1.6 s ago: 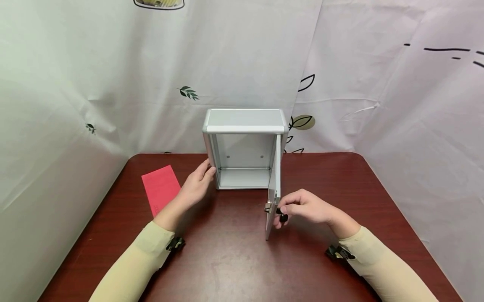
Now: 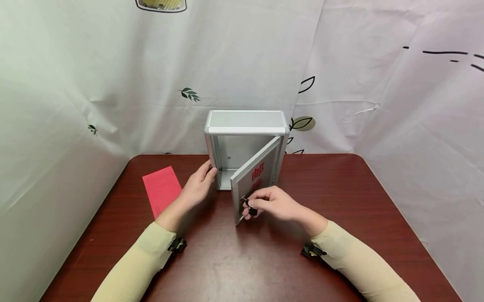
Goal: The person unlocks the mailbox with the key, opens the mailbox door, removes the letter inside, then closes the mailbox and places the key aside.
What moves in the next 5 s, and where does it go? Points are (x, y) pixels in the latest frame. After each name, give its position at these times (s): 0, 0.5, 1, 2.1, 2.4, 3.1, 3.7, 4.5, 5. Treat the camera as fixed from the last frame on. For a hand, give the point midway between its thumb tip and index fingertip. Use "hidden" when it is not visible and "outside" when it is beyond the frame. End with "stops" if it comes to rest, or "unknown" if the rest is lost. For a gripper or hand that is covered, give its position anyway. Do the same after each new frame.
silver mailbox door with red characters: (256, 179) (250, 175) (247, 171) (247, 164) stops
bunch of black-headed keys: (250, 208) (241, 202) (234, 194) (230, 179) (229, 178) (228, 177) (229, 176) (229, 171) (230, 171)
right hand: (243, 209) (233, 201) (225, 192) (221, 178) (220, 176) (220, 174) (218, 174) (222, 174) (223, 173)

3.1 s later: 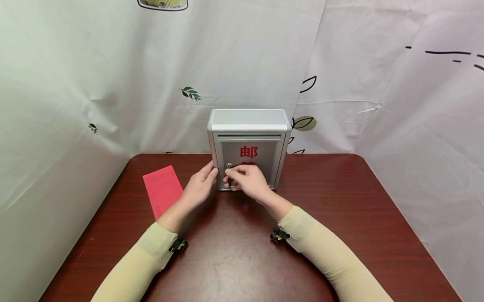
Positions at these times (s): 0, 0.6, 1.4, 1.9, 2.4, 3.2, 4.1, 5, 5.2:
bunch of black-headed keys: (229, 176) (229, 176) (230, 171) (231, 170) (231, 170) (233, 171) (235, 182) (242, 202) (244, 205)
right hand: (220, 174) (219, 173) (222, 173) (224, 173) (225, 173) (226, 174) (228, 187) (236, 210) (239, 212)

